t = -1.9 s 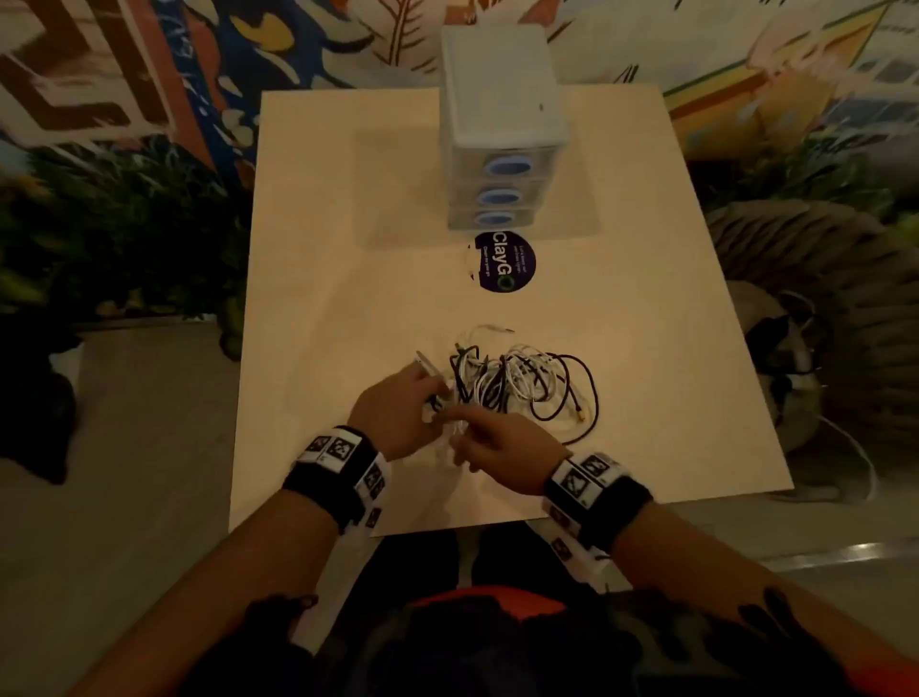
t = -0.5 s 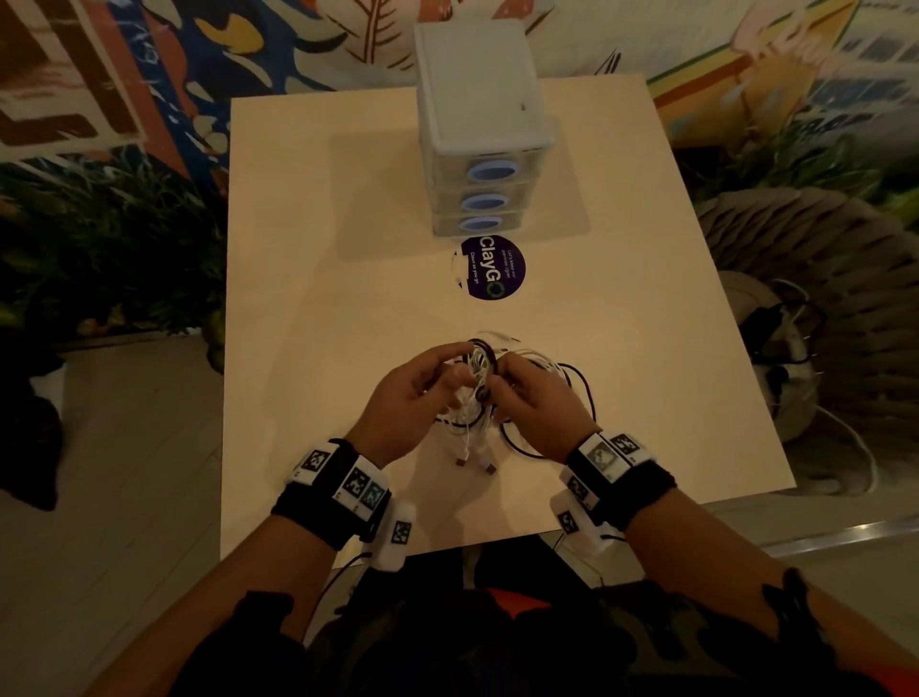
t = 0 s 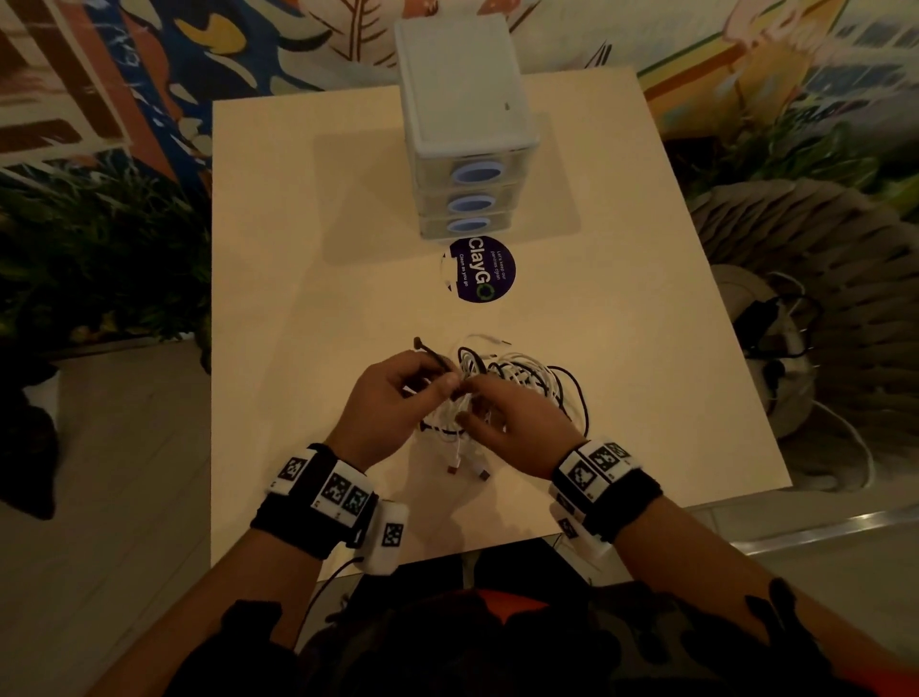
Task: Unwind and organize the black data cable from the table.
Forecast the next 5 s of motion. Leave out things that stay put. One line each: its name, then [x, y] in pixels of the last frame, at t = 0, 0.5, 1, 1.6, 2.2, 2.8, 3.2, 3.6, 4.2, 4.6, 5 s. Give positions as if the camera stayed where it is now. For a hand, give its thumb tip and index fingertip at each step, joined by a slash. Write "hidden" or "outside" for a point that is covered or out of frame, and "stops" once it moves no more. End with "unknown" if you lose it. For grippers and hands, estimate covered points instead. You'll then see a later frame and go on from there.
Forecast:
black data cable: [495, 388] [487, 382] [496, 404] [504, 411] [511, 410] [522, 400] [518, 404] [503, 396] [493, 389] [507, 371] [520, 376]
tangle of white cables: [481, 395] [475, 397] [479, 398] [487, 399] [488, 398] [505, 393] [499, 394] [488, 390] [473, 395] [498, 378] [505, 378]
left hand: [450, 377]/[458, 371] [440, 392]/[452, 383] [437, 398]/[455, 373] [496, 382]/[492, 387] [484, 378]/[435, 329] [495, 395]/[482, 371] [494, 338]/[480, 336] [446, 311]/[467, 322] [444, 337]/[459, 339] [511, 384]/[477, 342] [476, 351]/[464, 344]
right hand: [461, 413]/[455, 394] [477, 391]/[468, 384] [510, 379]/[505, 372] [504, 400]/[505, 395] [512, 386]/[525, 388] [539, 344]/[536, 347] [515, 368]/[513, 367] [535, 390]/[515, 369] [492, 383]/[485, 377] [506, 343]/[503, 346] [534, 328]/[526, 346]

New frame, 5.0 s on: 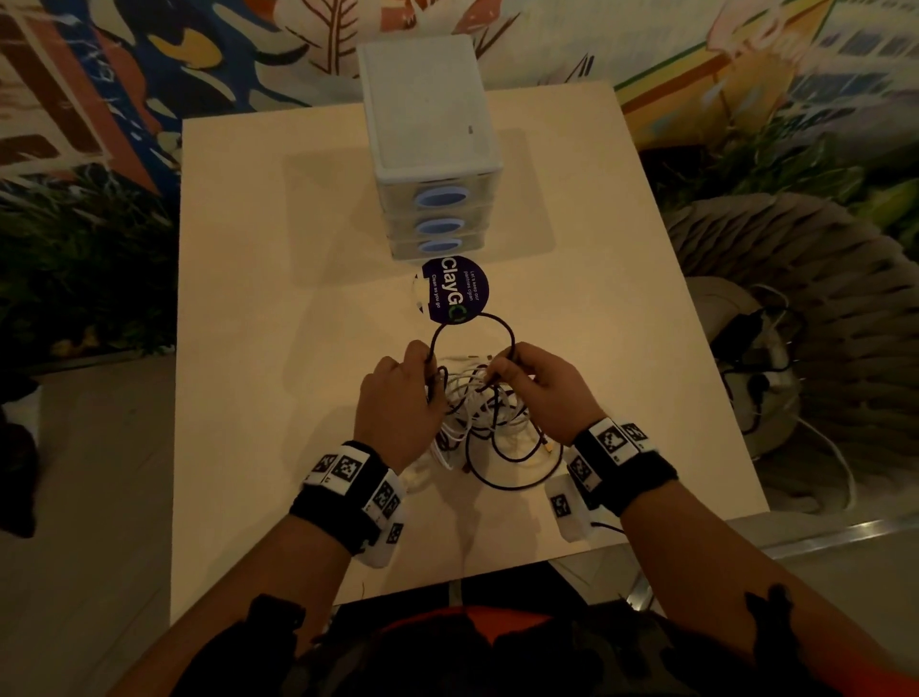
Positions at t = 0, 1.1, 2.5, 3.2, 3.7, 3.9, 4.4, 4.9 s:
black data cable: [485, 405] [470, 416] [476, 425] [476, 427] [483, 423] [502, 436] [506, 423] [505, 431]
tangle of white cables: [470, 408] [466, 416] [462, 419] [463, 419] [464, 410] [495, 420] [486, 409] [488, 410]
left hand: [441, 379]/[428, 373] [448, 394]/[415, 393] [408, 373]/[396, 389] [436, 394]/[422, 383] [415, 412]/[435, 380] [483, 391]/[502, 357] [479, 383]/[465, 400] [487, 383]/[481, 384]
right hand: [498, 357]/[491, 375] [495, 379]/[483, 377] [485, 411]/[473, 408] [479, 409]/[492, 424] [498, 395]/[507, 400] [491, 396]/[492, 390] [526, 367]/[528, 370] [493, 378]/[490, 368]

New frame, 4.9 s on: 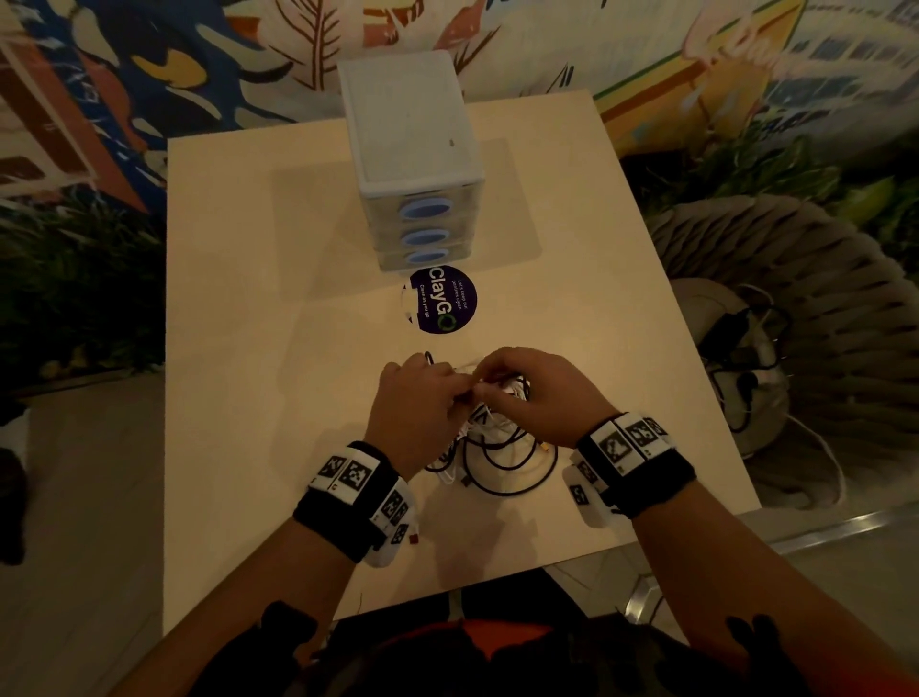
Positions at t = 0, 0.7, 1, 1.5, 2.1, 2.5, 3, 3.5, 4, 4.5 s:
black data cable: [495, 438] [493, 441] [492, 435] [494, 419] [477, 441] [481, 441] [478, 438] [486, 438] [484, 435] [482, 430]
tangle of white cables: [478, 418] [477, 416] [467, 411] [462, 401] [450, 409] [445, 414] [449, 413] [445, 412] [459, 410] [459, 410]
left hand: [476, 392]/[471, 392] [472, 401]/[460, 410] [474, 411]/[446, 417] [464, 422]/[442, 421] [448, 427]/[434, 433] [444, 446]/[433, 431] [447, 462]/[430, 438] [445, 421]/[422, 363] [389, 355]/[403, 368] [399, 360]/[419, 359]
right hand: [482, 386]/[479, 376] [471, 395]/[465, 383] [477, 382]/[487, 385] [539, 325]/[541, 339] [442, 418]/[472, 428] [461, 431]/[481, 424] [475, 386]/[484, 395] [456, 399]/[469, 399] [532, 360]/[516, 328] [514, 415]/[519, 406]

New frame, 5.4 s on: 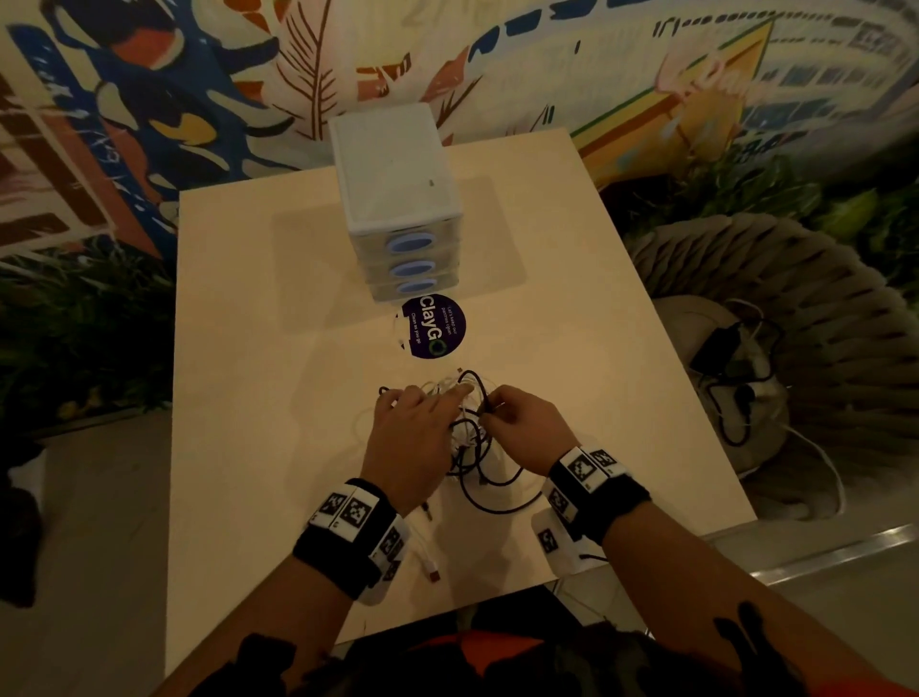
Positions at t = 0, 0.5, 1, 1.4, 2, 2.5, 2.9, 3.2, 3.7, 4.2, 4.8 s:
black data cable: [481, 446] [473, 440] [464, 443] [458, 437] [465, 436] [459, 439] [464, 439] [461, 438] [456, 434] [451, 433] [455, 440]
tangle of white cables: [459, 421] [446, 416] [443, 424] [450, 404] [453, 405] [449, 408] [451, 409] [448, 408] [440, 407] [432, 412] [433, 427]
left hand: [442, 428]/[464, 386] [398, 389]/[427, 349] [402, 409]/[437, 375] [442, 414]/[440, 364] [438, 436]/[436, 407] [450, 446]/[433, 425] [435, 436]/[433, 412] [424, 433]/[422, 408] [421, 430]/[418, 407] [403, 440]/[400, 412] [408, 459]/[404, 433]
right hand: [483, 414]/[483, 414] [491, 424]/[499, 369] [460, 420]/[464, 420] [470, 399]/[473, 395] [498, 382]/[494, 380] [474, 395]/[471, 414] [491, 429]/[483, 421] [477, 425]/[473, 424] [473, 418]/[479, 425] [464, 421]/[468, 421] [474, 434]/[474, 428]

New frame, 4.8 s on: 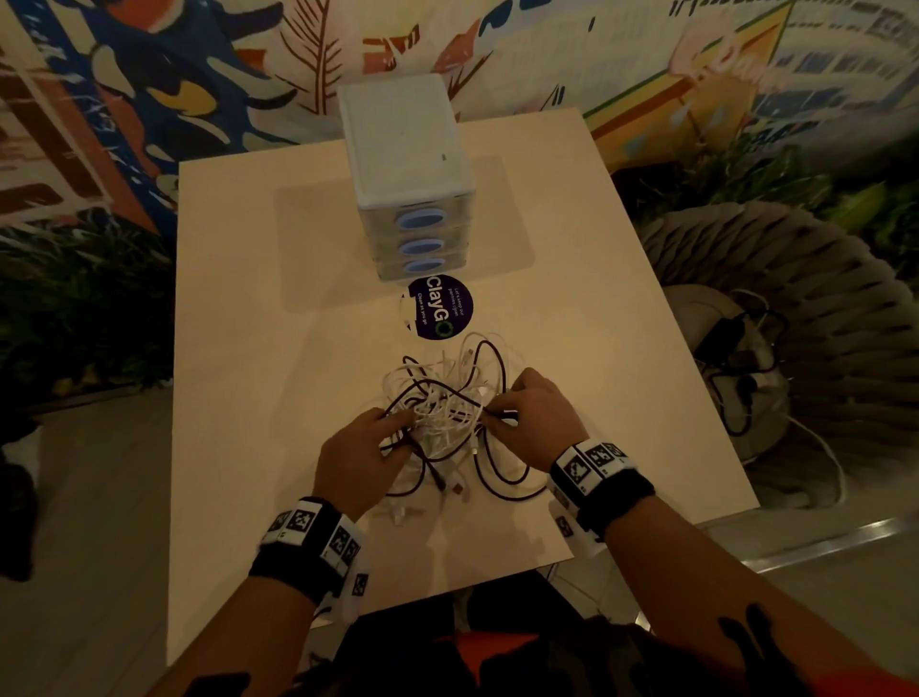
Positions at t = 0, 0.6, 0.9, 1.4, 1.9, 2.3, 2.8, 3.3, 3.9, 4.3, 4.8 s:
tangle of white cables: [442, 407] [425, 400] [434, 412] [440, 418] [442, 411] [441, 411] [436, 411] [431, 414] [435, 423] [433, 422] [430, 437]
left hand: [415, 439]/[411, 413] [398, 405]/[398, 404] [444, 433]/[421, 408] [443, 443]/[425, 412] [435, 437]/[423, 439] [434, 430]/[437, 416] [425, 426]/[425, 412] [418, 427]/[421, 415] [421, 438]/[425, 426] [424, 433]/[420, 393] [356, 398]/[386, 390]
right hand: [482, 416]/[482, 410] [484, 395]/[481, 400] [466, 400]/[470, 405] [479, 397]/[489, 414] [473, 405]/[488, 385] [477, 412]/[494, 379] [493, 386]/[493, 382] [497, 406]/[480, 381] [487, 367]/[495, 348] [470, 387]/[466, 353] [480, 382]/[484, 376]

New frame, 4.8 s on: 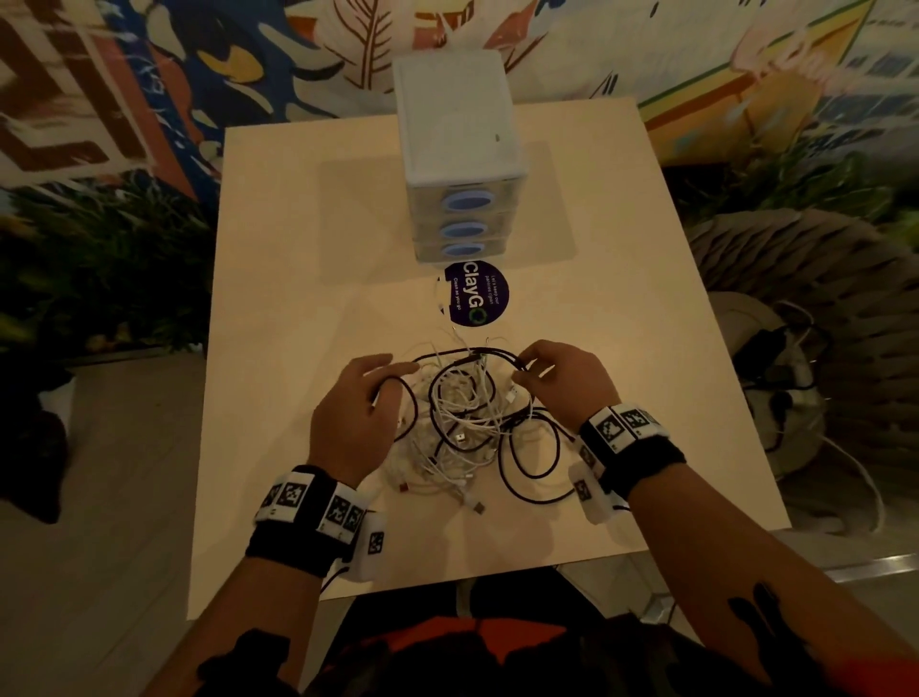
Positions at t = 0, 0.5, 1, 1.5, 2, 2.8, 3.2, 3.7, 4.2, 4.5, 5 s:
black data cable: [488, 412] [480, 401] [498, 413] [503, 416] [496, 409] [509, 423] [504, 422] [505, 412] [508, 408] [502, 402] [511, 412]
tangle of white cables: [459, 417] [459, 417] [459, 417] [459, 417] [459, 417] [482, 422] [478, 418] [479, 414] [485, 407] [484, 406] [461, 406]
left hand: [391, 377]/[420, 372] [347, 335]/[367, 359] [420, 362]/[440, 305] [482, 354]/[476, 347] [468, 372]/[451, 371] [445, 411]/[437, 399] [447, 395]/[447, 395] [476, 432]/[467, 404] [470, 399]/[457, 424] [500, 414]/[485, 391] [449, 396]/[442, 404]
right hand: [514, 372]/[518, 367] [524, 364]/[531, 363] [508, 363]/[500, 352] [497, 357]/[494, 348] [510, 351]/[506, 361] [518, 383]/[544, 389] [530, 406]/[531, 390] [509, 406]/[529, 370] [514, 387]/[529, 356] [501, 393]/[516, 373] [553, 390]/[535, 372]

